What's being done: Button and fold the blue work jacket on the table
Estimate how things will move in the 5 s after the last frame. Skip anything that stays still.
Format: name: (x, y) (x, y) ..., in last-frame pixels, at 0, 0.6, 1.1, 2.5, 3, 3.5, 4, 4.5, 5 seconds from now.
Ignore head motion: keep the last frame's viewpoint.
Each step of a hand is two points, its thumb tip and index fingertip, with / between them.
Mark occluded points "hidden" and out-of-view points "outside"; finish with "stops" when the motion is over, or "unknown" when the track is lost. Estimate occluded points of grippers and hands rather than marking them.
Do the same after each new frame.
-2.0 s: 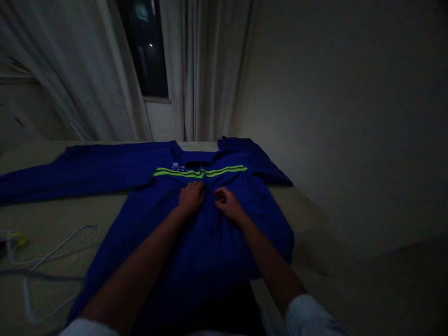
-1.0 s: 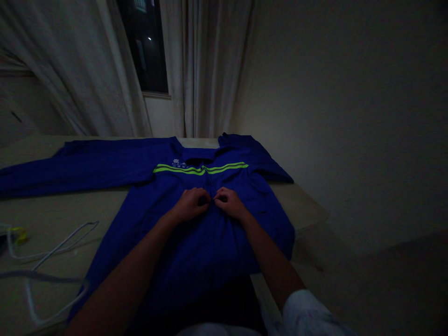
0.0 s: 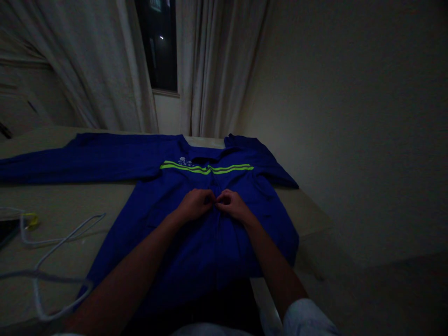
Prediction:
left hand: (209, 204)/(214, 202) (214, 199)/(214, 196) (213, 200)/(212, 192) (210, 198)/(209, 193) (213, 203)/(215, 202) stops

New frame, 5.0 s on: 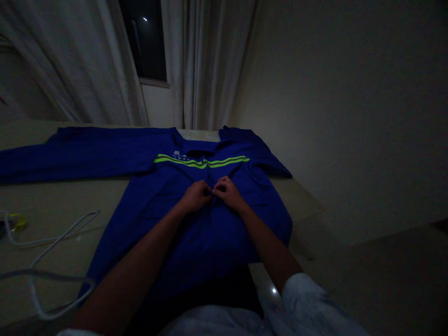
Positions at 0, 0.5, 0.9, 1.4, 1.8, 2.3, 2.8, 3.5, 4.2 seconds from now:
left hand: (210, 197)/(211, 195) (212, 194)/(211, 194) (211, 195)/(211, 195) (210, 191)/(209, 192) (211, 183)/(212, 175) (214, 192)/(212, 191) (215, 224)/(215, 219) (215, 222)/(222, 214) (213, 223)/(217, 219)
right hand: (212, 191)/(213, 191) (212, 189)/(213, 190) (212, 190)/(213, 190) (212, 189)/(214, 190) (214, 211)/(212, 203) (221, 211)/(220, 211) (220, 217)/(223, 215) (222, 215)/(221, 218) (222, 216)/(223, 220)

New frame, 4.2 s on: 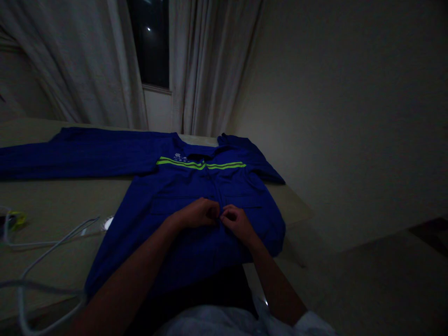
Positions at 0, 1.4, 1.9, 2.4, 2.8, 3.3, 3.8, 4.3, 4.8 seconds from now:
right hand: (221, 217)/(221, 221) (220, 220)/(220, 220) (221, 218)/(219, 218) (220, 224)/(219, 222) (219, 226)/(218, 223) (218, 226)/(217, 224) (218, 221)/(218, 220) stops

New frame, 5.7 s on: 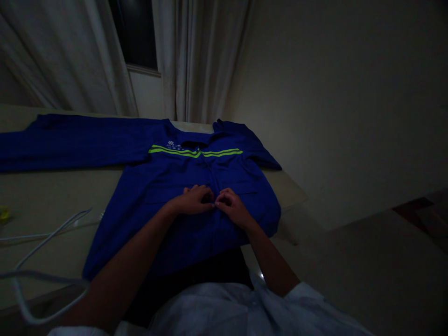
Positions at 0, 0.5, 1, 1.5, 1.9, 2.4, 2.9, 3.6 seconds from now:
left hand: (214, 206)/(211, 202) (211, 210)/(210, 202) (211, 210)/(210, 202) (217, 206)/(211, 202) (216, 210)/(212, 203) (210, 210)/(211, 203) (208, 209)/(209, 205) (207, 211)/(207, 210)

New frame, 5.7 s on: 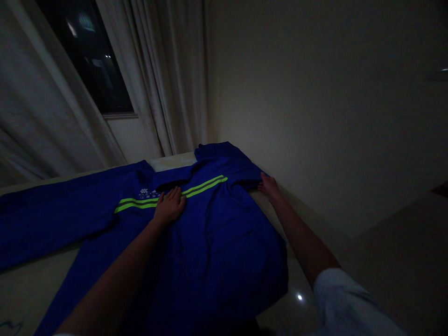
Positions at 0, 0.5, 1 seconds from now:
right hand: (260, 172)/(262, 176) (261, 173)/(268, 170) (252, 156)/(258, 149)

